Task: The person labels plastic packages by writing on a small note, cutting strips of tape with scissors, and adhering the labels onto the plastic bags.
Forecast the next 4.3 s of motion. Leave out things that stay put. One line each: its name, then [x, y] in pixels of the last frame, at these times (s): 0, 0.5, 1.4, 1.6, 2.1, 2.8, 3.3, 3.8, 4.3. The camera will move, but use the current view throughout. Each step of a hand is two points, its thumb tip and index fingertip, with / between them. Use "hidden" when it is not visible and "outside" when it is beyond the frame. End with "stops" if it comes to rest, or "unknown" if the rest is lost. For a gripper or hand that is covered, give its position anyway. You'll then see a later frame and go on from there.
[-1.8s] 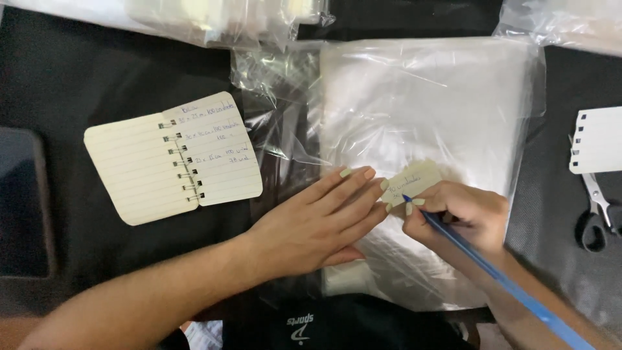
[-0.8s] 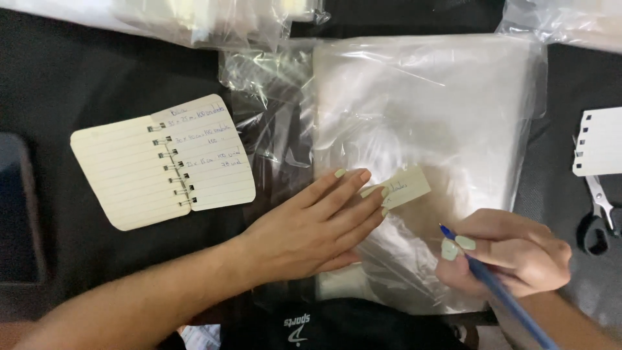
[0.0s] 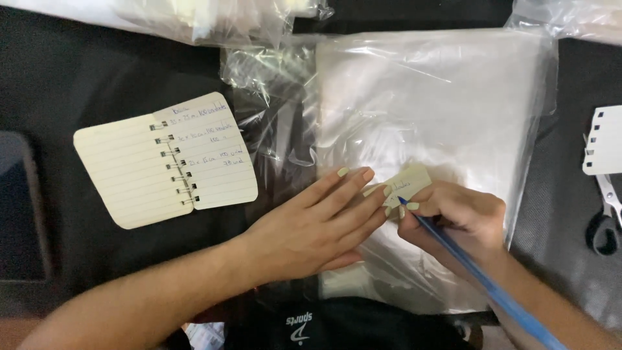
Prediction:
blue ballpoint pen: [483, 277] [480, 283] outside outside stops
small handwritten paper label: [404, 185] [404, 185] [400, 222] [404, 237] hidden hidden hidden [392, 245] [392, 245]
roll of packing tape: hidden hidden outside outside outside outside [578, 268] [532, 293] [534, 285]
left hand: [360, 259]/[386, 209] [362, 259]/[385, 209] [369, 279]/[377, 247] [376, 275]/[382, 262] outside outside outside [618, 276]/[613, 291] outside
right hand: [400, 210]/[418, 214] [408, 201]/[425, 223] [563, 201]/[593, 216] outside outside outside [502, 301]/[521, 278] [488, 254]/[513, 228] [609, 250]/outside

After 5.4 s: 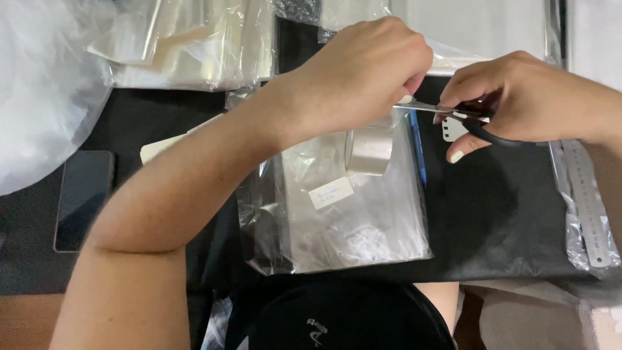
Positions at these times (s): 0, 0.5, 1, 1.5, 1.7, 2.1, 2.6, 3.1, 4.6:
black-handled scissors: [457, 114] [456, 113] [445, 118] [444, 120] [444, 120] [444, 116] [458, 96] [439, 118] [437, 114]
small scrap of clear tape: hidden [407, 82] [326, 64] [320, 53] [315, 56] hidden hidden hidden hidden
left hand: [391, 81]/[392, 98] [396, 57]/[398, 70] [309, 54]/[326, 59] [313, 45]/[324, 35] [303, 47]/[317, 35] [372, 61]/[373, 51] [391, 105]/[376, 102] [389, 93]/[385, 102] [392, 87]/[386, 98]
right hand: [454, 165]/[443, 126] [454, 157]/[455, 124] [449, 160]/[449, 135] [448, 161]/[450, 133] [448, 161]/[452, 132] [451, 151]/[455, 124] [503, 97]/[498, 91] [439, 159]/[446, 129] [438, 156]/[441, 126]

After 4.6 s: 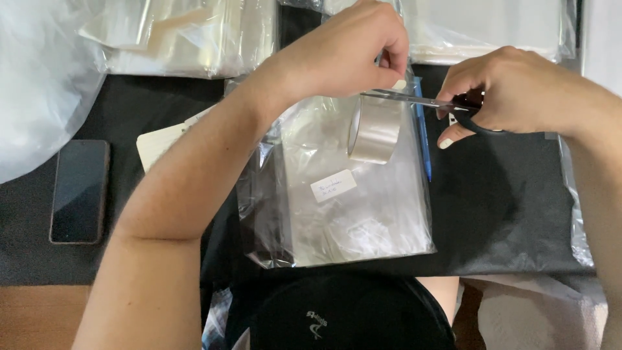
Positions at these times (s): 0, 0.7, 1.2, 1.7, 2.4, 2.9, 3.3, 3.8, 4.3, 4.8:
roll of packing tape: [375, 130] [375, 132] [375, 131] [373, 133] [373, 135] [373, 135] [374, 136] [452, 140] [525, 153] [525, 153]
black-handled scissors: [443, 105] [448, 97] [531, 149] [520, 138] stops
strip of clear tape: [394, 82] [399, 45] [395, 45] [394, 51] [393, 53] [393, 56] [395, 57] [355, 86] [357, 204] [361, 195]
left hand: [398, 76]/[392, 87] [389, 99]/[406, 25] [387, 100]/[401, 28] [383, 106]/[398, 36] [384, 108]/[397, 38] [382, 111]/[398, 40] [384, 112]/[399, 41] [359, 119]/[366, 83] [341, 204]/[348, 198] [344, 192]/[351, 185]
right hand: [443, 149]/[447, 117] [462, 115]/[471, 93] [523, 167]/[546, 143] [399, 110]/[421, 114] [401, 109]/[414, 107] [401, 109]/[420, 104] [401, 111]/[399, 112] [444, 155]/[488, 122] [415, 192]/[413, 152] [376, 203]/[384, 191]

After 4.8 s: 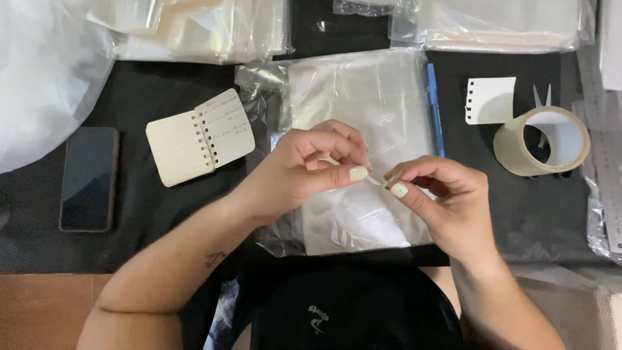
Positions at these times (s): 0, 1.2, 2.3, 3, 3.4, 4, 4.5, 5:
small handwritten paper label: hidden [347, 176] [355, 207] [348, 210] [356, 214] stops
strip of clear tape: [378, 181] [361, 177] hidden [360, 220] [367, 217] [363, 253] [353, 216] [350, 212]
left hand: [362, 177]/[369, 170] [326, 241]/[330, 183] [318, 251]/[333, 215] [311, 252]/[330, 224] [313, 251]/[331, 221] [316, 256]/[334, 221] stops
right hand: [393, 190]/[401, 178] [364, 172]/[350, 150] [441, 190]/[510, 141] [359, 213]/[345, 185] [364, 206]/[351, 179] [369, 245]/[349, 212] [357, 210]/[349, 183] [354, 207]/[351, 181]

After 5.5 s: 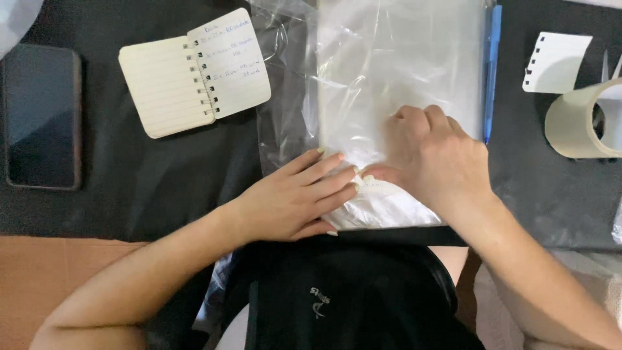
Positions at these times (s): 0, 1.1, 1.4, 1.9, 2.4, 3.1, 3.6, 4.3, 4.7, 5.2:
small handwritten paper label: [379, 183] hidden hidden [374, 181] [369, 179] outside outside outside stops
clear package of plastic bags: [376, 109] [376, 109] [376, 109] [378, 115] [379, 127] outside outside outside stops
small spiral notebook: [196, 75] [196, 75] [196, 75] [196, 75] [196, 75] [196, 75] [196, 75] [196, 75] [200, 83] [206, 90]
left hand: [335, 232]/[353, 190] [376, 251]/[407, 188] [378, 251]/[408, 177] [277, 176]/[258, 142] [309, 130]/[289, 148] outside outside outside [249, 97]/[247, 73] [234, 123]/[241, 99]
right hand: [368, 175]/[409, 120] [456, 198]/[445, 161] [453, 170]/[470, 139] [482, 198]/[488, 168] [443, 158]/[478, 173] outside outside outside [499, 82]/[487, 25] [273, 96]/[270, 63]

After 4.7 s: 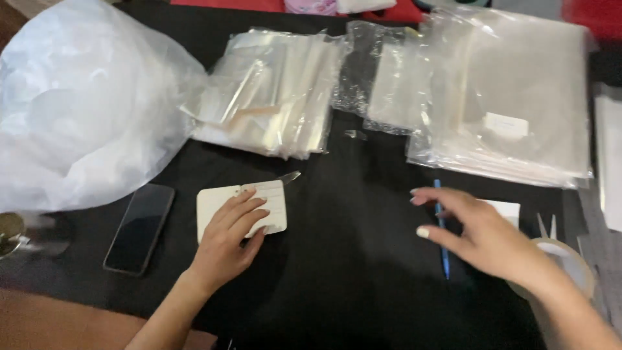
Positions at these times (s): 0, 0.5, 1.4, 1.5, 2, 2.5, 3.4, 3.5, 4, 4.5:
black-handled scissors: [548, 238] [548, 238] [548, 238] [548, 238] [548, 238] [548, 238] [559, 250] [581, 252] [493, 244] [406, 279]
small spiral notebook: [241, 211] [244, 212] [245, 220] [250, 222] [283, 212] [270, 212] stops
loose white notebook page: [500, 215] [500, 215] [500, 215] [500, 215] [496, 213] [498, 216] [454, 198] [439, 187] [429, 177] [411, 153]
left hand: [266, 224]/[268, 211] [257, 237]/[265, 221] [237, 256]/[244, 186] [241, 260]/[250, 188] [270, 249]/[284, 190] [420, 256]/[436, 235] [451, 195]/[449, 187] [432, 188]/[432, 164] [413, 176]/[436, 156] [391, 166]/[386, 114]
right hand: [422, 232]/[412, 197] [285, 222]/[288, 200] [324, 247]/[317, 232] [364, 244]/[360, 233] [485, 242]/[487, 222] [501, 239]/[492, 221] [578, 284]/[581, 274] [607, 276]/[609, 264] [503, 298]/[509, 252] [396, 314]/[386, 275]

